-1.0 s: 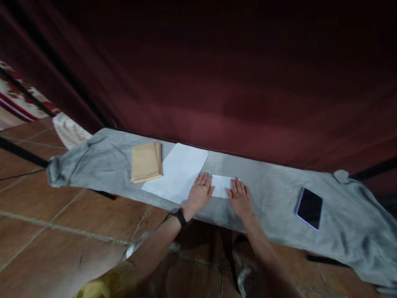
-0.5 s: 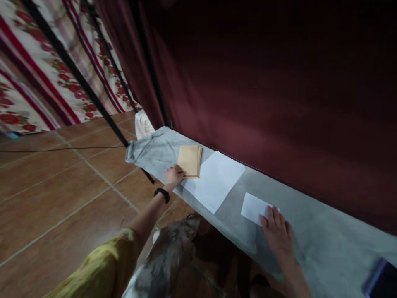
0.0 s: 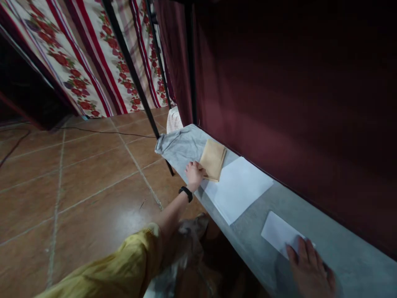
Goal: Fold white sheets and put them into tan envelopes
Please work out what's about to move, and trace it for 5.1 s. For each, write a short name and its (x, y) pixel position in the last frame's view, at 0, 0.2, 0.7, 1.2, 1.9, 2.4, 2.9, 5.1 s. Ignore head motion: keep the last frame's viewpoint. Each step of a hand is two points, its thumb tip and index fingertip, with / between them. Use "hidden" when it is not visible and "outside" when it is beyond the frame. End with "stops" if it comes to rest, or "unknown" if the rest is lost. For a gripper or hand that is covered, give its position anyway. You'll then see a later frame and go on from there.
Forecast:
tan envelope: (212, 159) (218, 152) (274, 200) (282, 207) (273, 199) (273, 201) (274, 203) (273, 239)
left hand: (204, 169)/(200, 167) (212, 162)/(209, 162) (286, 228)/(277, 217) (283, 227)/(278, 220) (276, 219)/(266, 217) (276, 220)/(263, 217) (276, 219)/(265, 216) (257, 239)/(288, 232)

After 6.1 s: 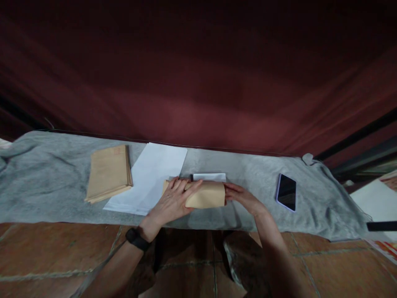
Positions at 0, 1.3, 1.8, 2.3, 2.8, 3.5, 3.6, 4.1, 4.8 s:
folded white sheet: (210, 178) (211, 188) (210, 189) (209, 189) (215, 183) (228, 170) (226, 171) (220, 180) (222, 185)
tan envelope: (197, 195) (174, 183) (173, 183) (174, 183) (172, 182) (172, 182) (172, 182) (174, 184) (185, 185)
left hand: (192, 206)/(201, 182) (169, 195)/(170, 169) (169, 195)/(169, 169) (169, 195)/(169, 168) (168, 195)/(168, 168) (168, 196)/(168, 168) (168, 196)/(168, 168) (170, 196)/(171, 168) (181, 199)/(183, 170)

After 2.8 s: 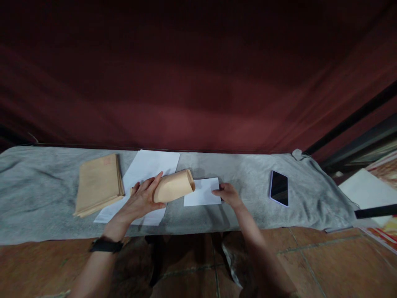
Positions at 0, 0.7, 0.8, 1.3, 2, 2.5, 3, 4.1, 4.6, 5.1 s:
folded white sheet: (204, 185) (213, 172) (212, 173) (208, 182) (210, 187) (212, 184) (213, 178) hidden hidden hidden
tan envelope: (166, 188) (165, 188) (165, 188) (167, 190) (179, 190) (185, 193) (189, 193) (188, 191) (198, 178) (195, 175)
left hand: (161, 201)/(160, 174) (162, 202)/(161, 174) (162, 202)/(161, 174) (164, 202)/(163, 174) (175, 205)/(176, 174) (182, 209)/(185, 177) (184, 208)/(190, 179) (185, 206)/(190, 179) (186, 188)/(181, 169) (198, 190)/(197, 192)

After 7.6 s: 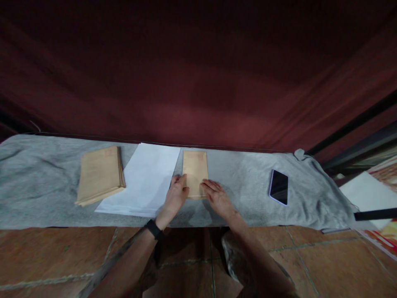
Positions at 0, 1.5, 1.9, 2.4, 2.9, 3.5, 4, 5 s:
left hand: (184, 189)/(186, 175) (205, 192)/(208, 181) (205, 213)/(205, 198) (209, 216)/(209, 195) (210, 217)/(209, 195) (210, 218)/(209, 196) (203, 211)/(207, 198) (187, 195)/(195, 188)
right hand: (208, 193)/(200, 186) (212, 185)/(205, 186) (198, 192)/(194, 185) (196, 174)/(196, 165) (196, 173)/(197, 163) (189, 170)/(188, 162) (196, 183)/(193, 174) (206, 192)/(199, 189)

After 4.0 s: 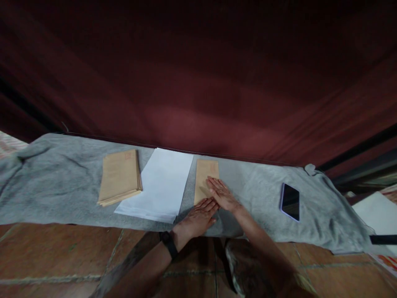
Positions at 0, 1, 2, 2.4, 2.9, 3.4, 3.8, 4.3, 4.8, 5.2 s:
tan envelope: (207, 181) (207, 181) (208, 180) (213, 173) (220, 181) (215, 185) stops
left hand: (216, 220)/(220, 207) (200, 203)/(208, 196) (199, 200)/(194, 185) (215, 193)/(210, 183) (216, 199)/(212, 201) (209, 205)/(206, 202) (215, 199)/(218, 194) (226, 180)/(227, 171) (225, 187)/(227, 178) (220, 210)/(227, 196)
right hand: (210, 191)/(206, 182) (218, 201)/(212, 197) (207, 219)/(211, 199) (220, 199)/(218, 189) (218, 202)/(214, 206) (215, 209)/(211, 197) (208, 224)/(206, 207) (210, 224)/(203, 210) (217, 214)/(209, 216) (224, 209)/(222, 217)

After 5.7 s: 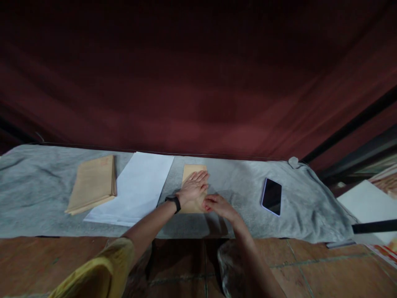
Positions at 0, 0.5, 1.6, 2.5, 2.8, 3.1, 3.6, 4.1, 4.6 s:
left hand: (206, 186)/(209, 176) (206, 191)/(209, 181) (205, 240)/(207, 216) (198, 234)/(206, 219) (194, 232)/(205, 216) (202, 241)/(205, 216) (202, 239)/(203, 215) (188, 225)/(194, 219) (185, 223)/(192, 211)
right hand: (202, 203)/(205, 209) (204, 203)/(204, 208) (189, 195)/(186, 186) (181, 182)/(183, 172) (190, 181)/(194, 171) (193, 185)/(196, 174) (195, 198)/(197, 184) (194, 217)/(190, 202) (191, 225)/(188, 206)

